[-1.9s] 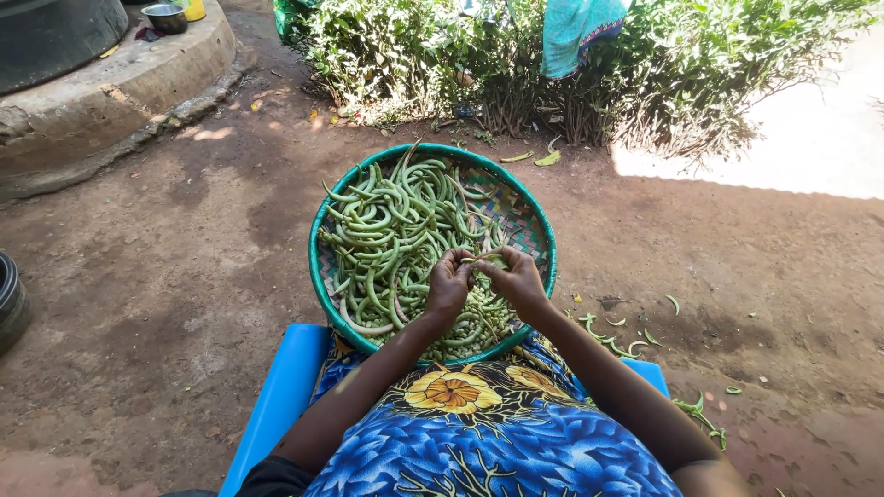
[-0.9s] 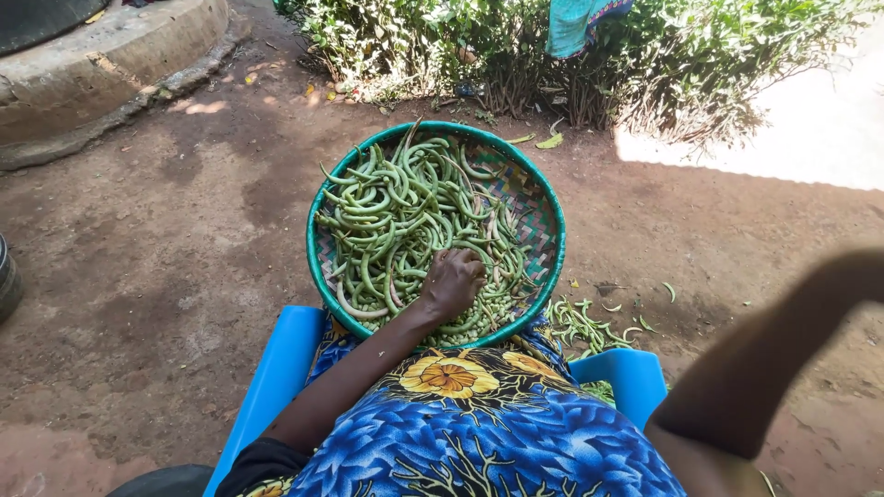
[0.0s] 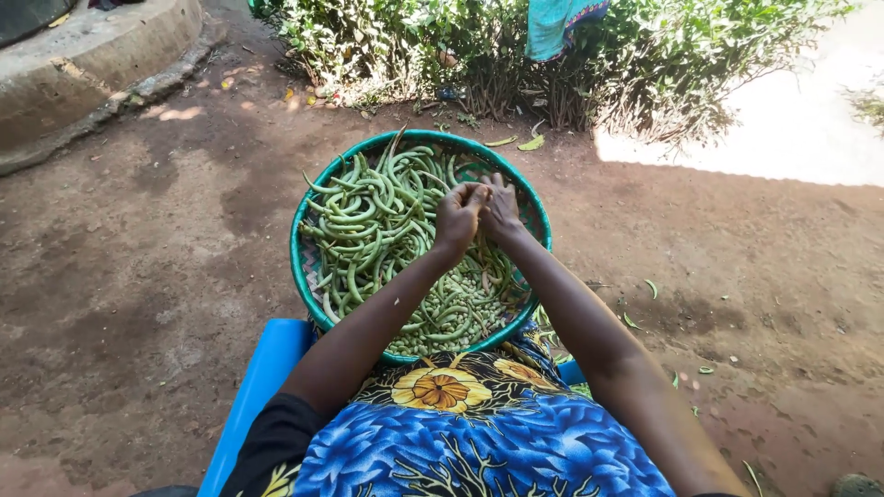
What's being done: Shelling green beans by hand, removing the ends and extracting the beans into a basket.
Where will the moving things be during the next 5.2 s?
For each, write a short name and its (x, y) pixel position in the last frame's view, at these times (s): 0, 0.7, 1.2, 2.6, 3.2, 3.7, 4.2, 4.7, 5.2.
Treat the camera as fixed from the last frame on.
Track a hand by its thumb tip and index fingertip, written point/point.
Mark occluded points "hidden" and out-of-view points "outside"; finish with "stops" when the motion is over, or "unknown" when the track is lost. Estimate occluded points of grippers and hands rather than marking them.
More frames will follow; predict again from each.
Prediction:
green bean pod: hidden (466, 214) (468, 224) (477, 236) (469, 240) (487, 236) (479, 230) (478, 244) (477, 236)
left hand: (487, 194)/(495, 197) (474, 215)/(469, 218) (468, 216)/(472, 225) (476, 234)/(472, 245) (479, 241)/(479, 245) (481, 256)/(482, 243) (485, 233)/(479, 242) (473, 240)/(478, 244) (478, 235)/(475, 239)
right hand: (478, 205)/(478, 200) (471, 231)/(475, 235) (479, 238)/(477, 242) (483, 238)/(483, 242) (487, 237)/(484, 246) (495, 230)/(489, 229) (485, 239)/(487, 249) (485, 241)/(485, 246) (486, 236)/(484, 229)

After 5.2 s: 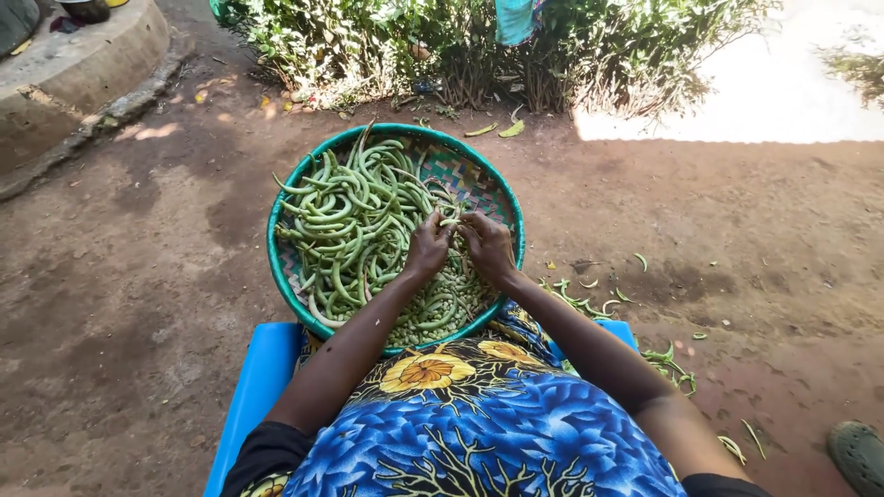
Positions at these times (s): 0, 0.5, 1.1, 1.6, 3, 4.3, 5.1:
green bean pod: hidden hidden hidden hidden hidden (440, 157) (441, 220)
left hand: (453, 221)/(451, 225) (462, 221)/(462, 233) (444, 226)/(447, 224) (443, 226)/(441, 229) (453, 250)/(448, 238) (429, 206)/(442, 194) (432, 205)/(442, 220)
right hand: (460, 221)/(458, 215) (459, 221)/(460, 235) (457, 224)/(454, 225) (479, 210)/(472, 208) (469, 197)/(472, 193) (460, 167)/(456, 160) (449, 225)/(440, 230)

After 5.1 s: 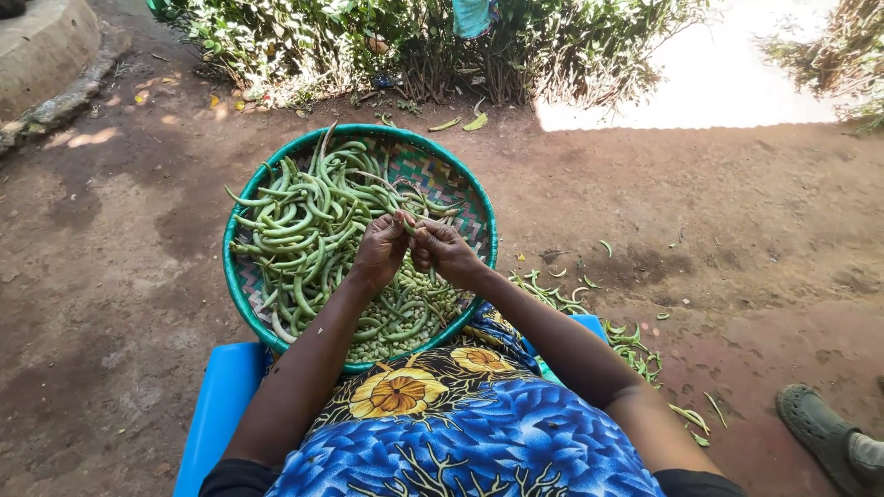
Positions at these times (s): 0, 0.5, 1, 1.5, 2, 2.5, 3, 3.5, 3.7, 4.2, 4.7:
green bean pod: (410, 225) (408, 226) (401, 215) (392, 208) (407, 208) (406, 208) (410, 213) (409, 213) (415, 213) (420, 216) (412, 214)
left hand: (400, 209)/(411, 225) (407, 215)/(413, 230) (413, 212)/(416, 216) (403, 208)/(410, 212) (416, 213)/(416, 218) (418, 217)/(416, 220) (423, 226)/(424, 222) (422, 222)/(425, 235) (430, 224)/(429, 243) (424, 230)/(424, 244) (426, 213)/(423, 230)
right hand: (418, 230)/(409, 235) (417, 234)/(415, 252) (410, 230)/(406, 231) (414, 230)/(406, 249) (416, 228)/(413, 247) (425, 219)/(411, 239) (430, 216)/(418, 241) (417, 231)/(415, 216) (423, 223)/(424, 220) (430, 222)/(432, 231) (422, 223)/(425, 224)

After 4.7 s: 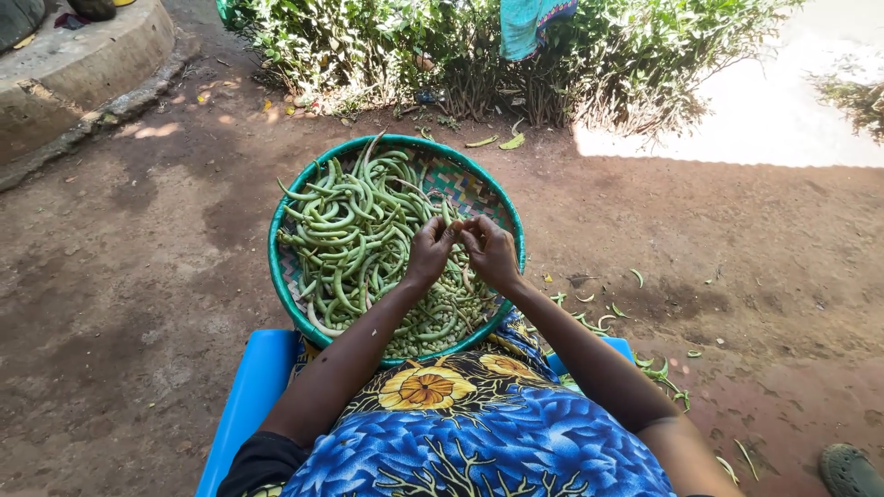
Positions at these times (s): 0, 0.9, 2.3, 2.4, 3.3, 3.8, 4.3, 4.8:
green bean pod: (450, 220) (444, 238) (450, 238) (451, 237) (456, 230) (454, 229) (439, 235) (446, 231)
left hand: (465, 220)/(460, 236) (439, 215)/(443, 228) (446, 220)/(452, 232) (449, 222)/(454, 234) (465, 232)/(461, 231) (457, 232)/(456, 224) (432, 231)/(446, 227) (454, 228)/(446, 236)
right hand: (459, 230)/(462, 231) (450, 243)/(442, 247) (453, 238)/(455, 245) (452, 238)/(454, 247) (459, 237)/(460, 243) (458, 232)/(461, 238) (440, 254)/(445, 244) (453, 242)/(454, 240)

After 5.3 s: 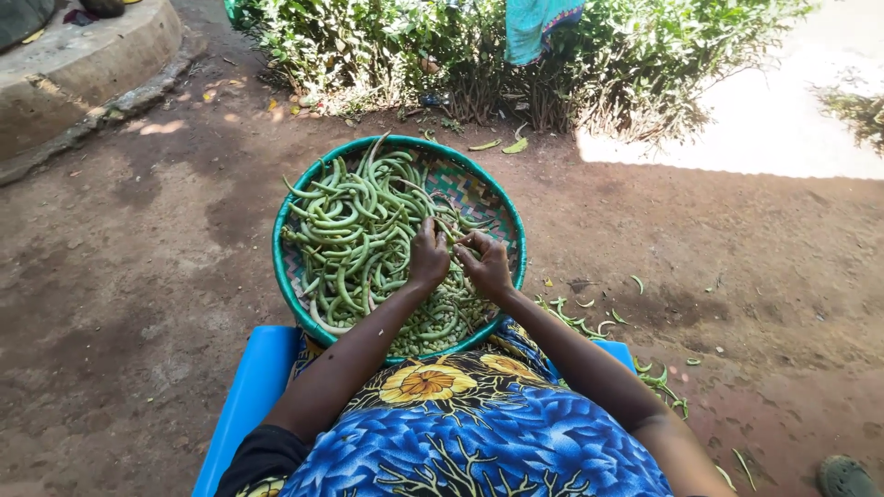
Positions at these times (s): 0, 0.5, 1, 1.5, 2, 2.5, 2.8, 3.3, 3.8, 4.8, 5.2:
green bean pod: (447, 232) (467, 226) (475, 222) (445, 217) (448, 229) (457, 226) (455, 224) (450, 227) (457, 233) stops
left hand: (440, 230)/(441, 221) (447, 219)/(455, 225) (458, 226)/(464, 211) (445, 214)/(450, 205) (448, 216)/(457, 213) (457, 220)/(462, 219) (458, 223)/(461, 221) (456, 224)/(461, 223) (465, 227)/(456, 229) (471, 235)/(461, 238) (468, 235)/(465, 234)
right hand: (454, 244)/(453, 244) (479, 222)/(473, 224) (488, 216)/(491, 226) (457, 234)/(459, 221) (454, 241)/(451, 245) (454, 244)/(453, 244) (455, 245)/(454, 246) (456, 235)/(462, 243) (454, 240)/(449, 242) (468, 233)/(465, 241) (468, 229)/(461, 237)

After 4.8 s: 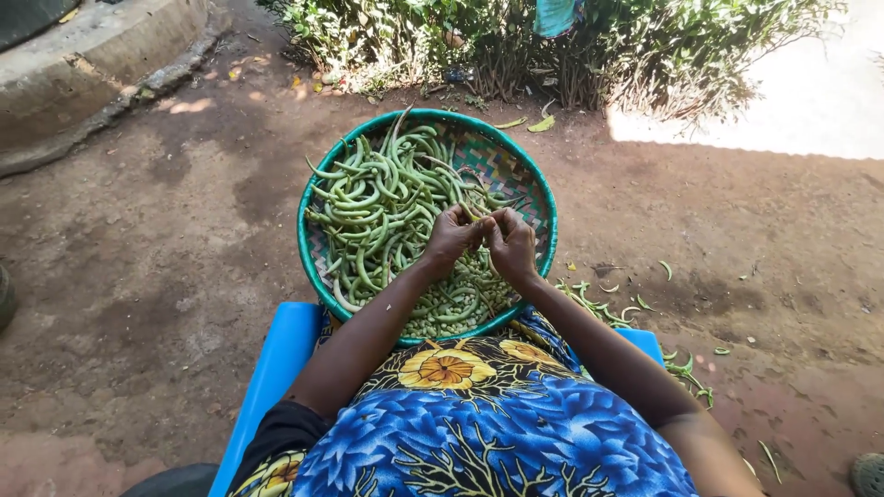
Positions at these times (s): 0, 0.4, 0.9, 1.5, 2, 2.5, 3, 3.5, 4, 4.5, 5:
left hand: (491, 218)/(481, 221) (488, 218)/(485, 217) (481, 216)/(485, 210) (478, 220)/(486, 217) (475, 221)/(484, 220) (486, 213)/(479, 218) (483, 216)/(480, 217) (479, 217)/(484, 220) (481, 210)/(476, 214) (482, 206)/(478, 206) (478, 203)/(476, 214)
right hand: (488, 216)/(485, 224) (488, 212)/(481, 220) (480, 217)/(481, 217) (477, 223)/(479, 220) (469, 226)/(476, 223) (478, 214)/(475, 218) (484, 218)/(484, 217) (480, 215)/(482, 209) (480, 219)/(480, 222) (478, 221)/(473, 224) (471, 229)/(471, 234)

